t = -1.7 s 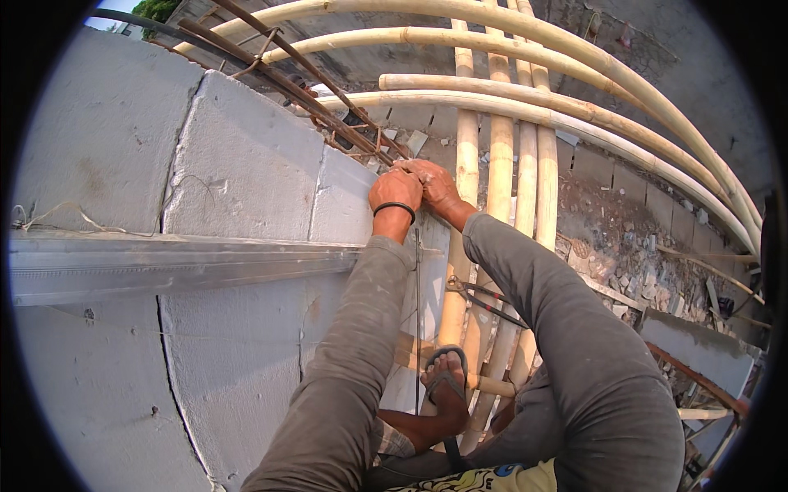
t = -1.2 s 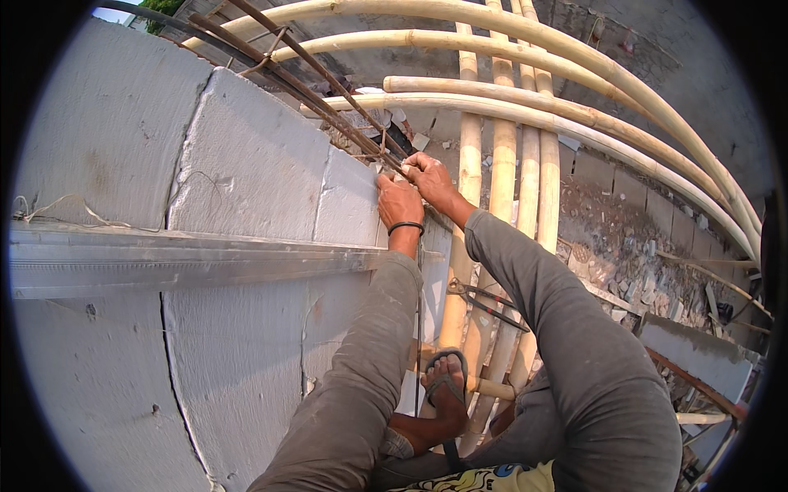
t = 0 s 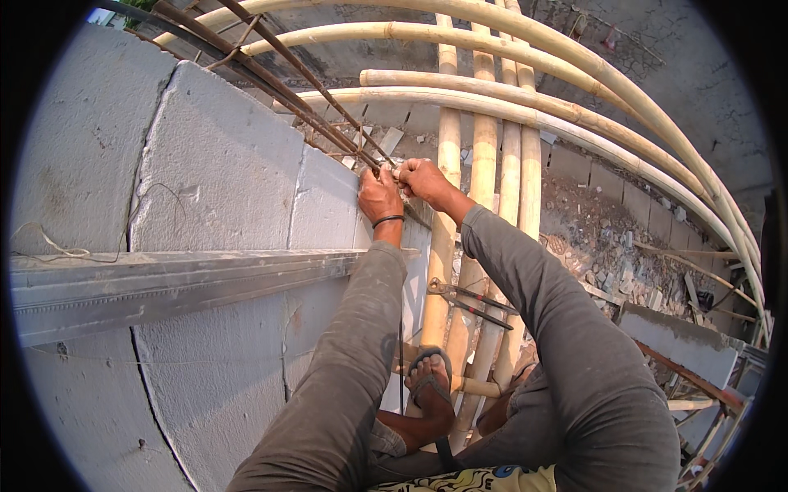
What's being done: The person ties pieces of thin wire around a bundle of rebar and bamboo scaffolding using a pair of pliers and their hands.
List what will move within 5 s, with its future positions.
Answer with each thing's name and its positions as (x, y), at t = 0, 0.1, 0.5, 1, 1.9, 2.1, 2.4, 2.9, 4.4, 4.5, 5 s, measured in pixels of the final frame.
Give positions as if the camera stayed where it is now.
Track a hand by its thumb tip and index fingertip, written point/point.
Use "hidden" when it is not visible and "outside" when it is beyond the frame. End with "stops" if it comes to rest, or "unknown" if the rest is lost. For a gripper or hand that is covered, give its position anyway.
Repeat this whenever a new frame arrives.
thin tie wire piece: (394, 173) (392, 172) (387, 165) (379, 167) (380, 155) (377, 155) (364, 154) (370, 155) (392, 182) stops
left hand: (381, 164)/(376, 176) (381, 163)/(376, 175) (379, 167)/(380, 177) (390, 174)/(384, 175) (380, 159)/(373, 165) (380, 159)/(373, 164) (374, 176)/(363, 167) (375, 170)/(369, 166) (390, 182)/(386, 186) (388, 182)/(385, 186) (392, 188)/(389, 183)
right hand: (395, 172)/(397, 180) (399, 164)/(402, 172) (394, 149)/(398, 151) (386, 156)/(389, 154) (380, 149)/(383, 157) (379, 151)/(383, 156) (372, 146)/(384, 150) (376, 143)/(376, 151) (395, 181)/(399, 181) (392, 186)/(395, 185) (390, 180)/(394, 181)

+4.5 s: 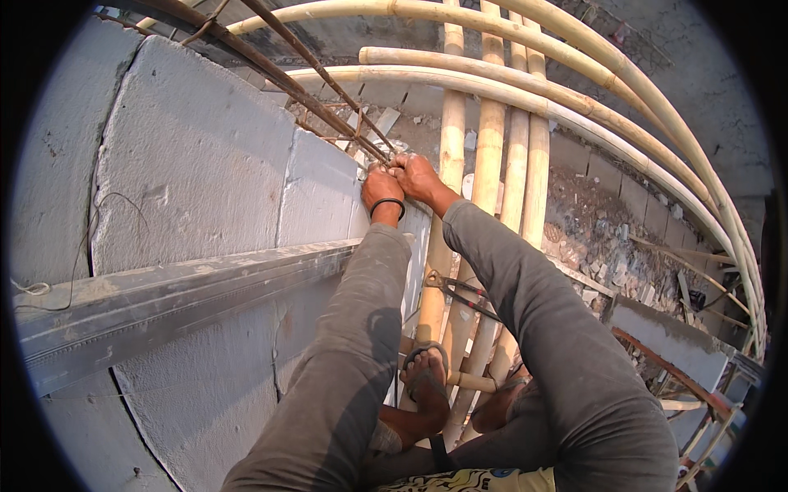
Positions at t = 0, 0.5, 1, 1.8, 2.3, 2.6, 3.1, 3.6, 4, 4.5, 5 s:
metal pliers: (461, 292) (461, 292) (461, 292) (461, 292) (461, 292) (459, 293) (457, 242) (417, 208) (426, 213) (431, 217) (430, 208)
thin tie wire piece: (387, 166) (389, 169) (391, 170) (389, 169) (391, 188) (392, 187) (394, 185) (396, 184) (400, 174) hidden hidden
left hand: (386, 166)/(383, 170) (390, 173)/(387, 167) (395, 171)/(399, 167) (384, 177)/(386, 180) (372, 188)/(385, 187) (388, 199)/(392, 205) (388, 194)/(396, 199) (403, 191)/(405, 198) (409, 173)/(412, 183) (422, 162)/(417, 169) (413, 157)/(413, 169)
right hand: (390, 171)/(393, 169) (388, 164)/(392, 166) (391, 162)/(399, 162) (395, 170)/(398, 166) (415, 201)/(425, 208) (482, 311)/(471, 281) (454, 248)/(458, 249) (421, 216)/(423, 218) (418, 210)/(422, 210) (438, 215)/(441, 192) (421, 207)/(424, 207)

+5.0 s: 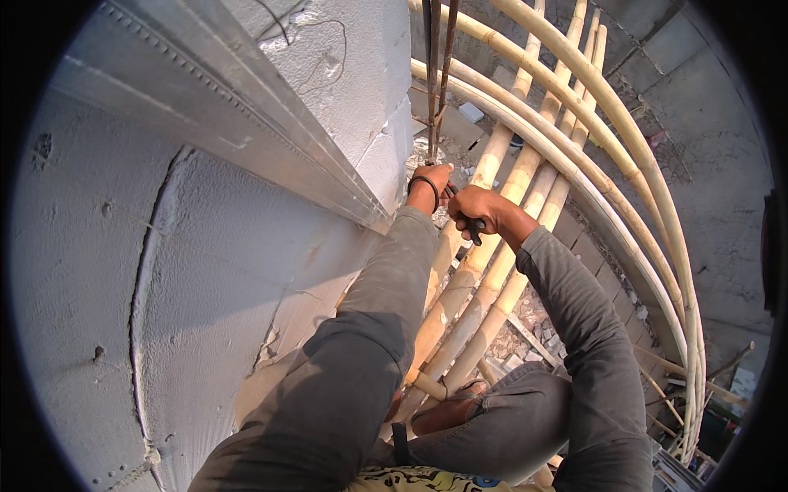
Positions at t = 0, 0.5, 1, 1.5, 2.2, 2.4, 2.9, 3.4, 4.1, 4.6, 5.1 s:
metal pliers: (462, 212) (454, 219) (457, 216) (455, 221) (445, 228) (458, 198) (466, 221) (463, 209) (458, 220) stops
right hand: (448, 209)/(450, 210) (449, 232)/(462, 213) (446, 213)/(449, 210) (453, 234)/(468, 207) (434, 216)/(437, 222) (446, 190)/(448, 190) (464, 240)/(478, 215) (456, 221)/(461, 215) (455, 234)/(461, 222) (446, 232)/(447, 230) (448, 218)/(449, 221)

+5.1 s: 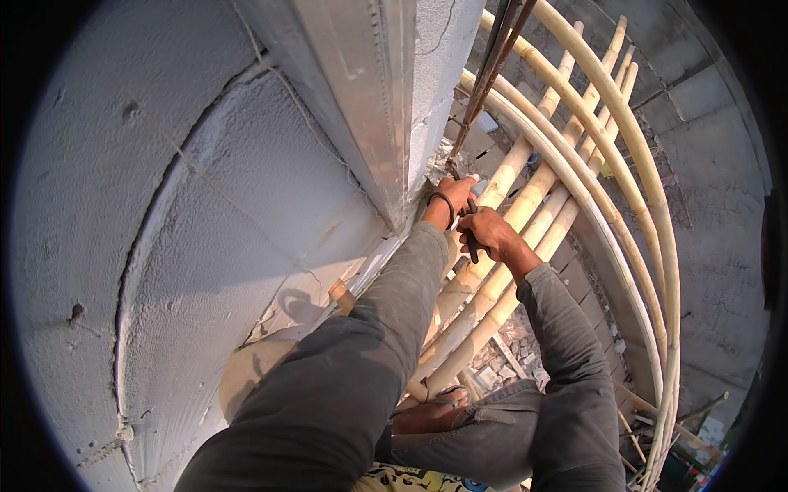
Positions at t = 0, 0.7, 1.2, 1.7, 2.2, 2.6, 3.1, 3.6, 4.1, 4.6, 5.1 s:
metal pliers: (469, 221) (474, 222) (480, 190) (472, 225) (467, 227) (483, 230) (469, 205) (484, 239) (454, 277) (453, 286) (459, 293)
left hand: (474, 176)/(468, 189) (471, 185)/(467, 192) (473, 153)/(474, 170) (471, 188)/(456, 189) (461, 169)/(456, 185) (429, 169)/(426, 182) (419, 174)/(424, 180) (434, 154)/(433, 152) (424, 138)/(419, 138) (437, 181)/(435, 185) (451, 214)/(441, 208)
right hand: (459, 220)/(460, 224) (450, 238)/(466, 223) (474, 191)/(473, 190) (469, 239)/(477, 223) (468, 245)/(458, 235) (485, 255)/(478, 254) (476, 234)/(476, 240) (486, 272)/(486, 267) (449, 310)/(473, 286) (458, 320)/(476, 294) (532, 242)/(547, 223)

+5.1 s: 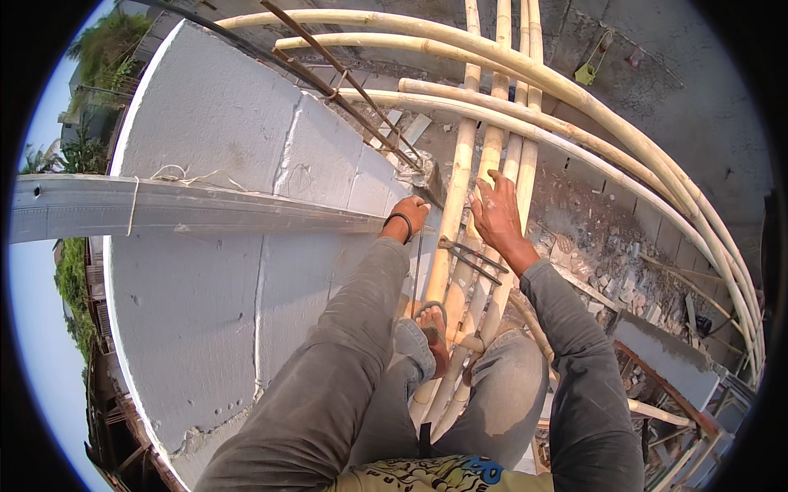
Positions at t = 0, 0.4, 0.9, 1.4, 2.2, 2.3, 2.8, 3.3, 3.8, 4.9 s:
thin single wire strand: hidden hidden hidden hidden hidden outside hidden (199, 491) outside hidden
left hand: (428, 206)/(422, 205) (420, 364)/(415, 342) outside outside outside outside stops
right hand: (475, 201)/(481, 181) (417, 275)/(427, 247) (143, 438)/(141, 419) outside/(195, 479) outside outside unknown

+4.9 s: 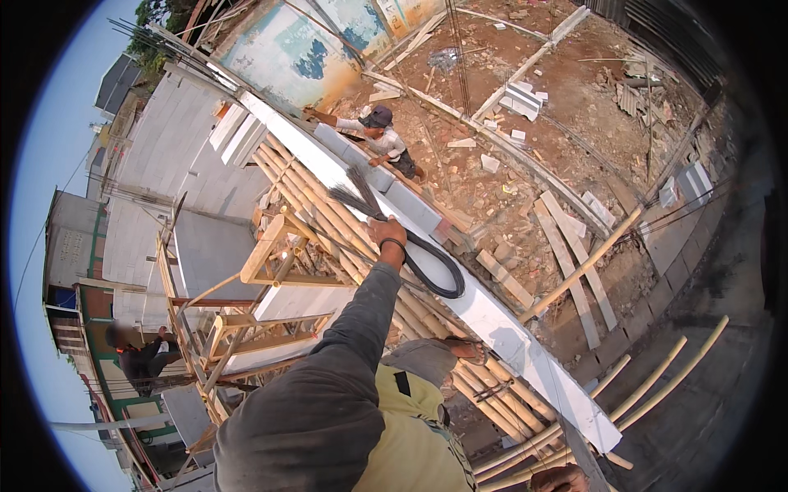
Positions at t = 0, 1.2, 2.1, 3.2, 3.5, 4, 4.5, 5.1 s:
thin single wire strand: hidden hidden hidden hidden hidden (512, 422) (523, 435) (315, 265)
left hand: (391, 217)/(368, 219) (391, 214)/(362, 218) (388, 215)/(362, 218) (403, 221)/(376, 213) (395, 239)/(373, 232) (505, 432)/(505, 425) (511, 431)/(518, 425) (163, 140)/(170, 119)
right hand: (570, 439)/(561, 440) (449, 481)/(444, 477) (473, 487)/(468, 479) (501, 457)/(496, 454) (502, 448)/(493, 446) (513, 428)/(504, 426) (531, 442)/(521, 440) (506, 440)/(499, 439)

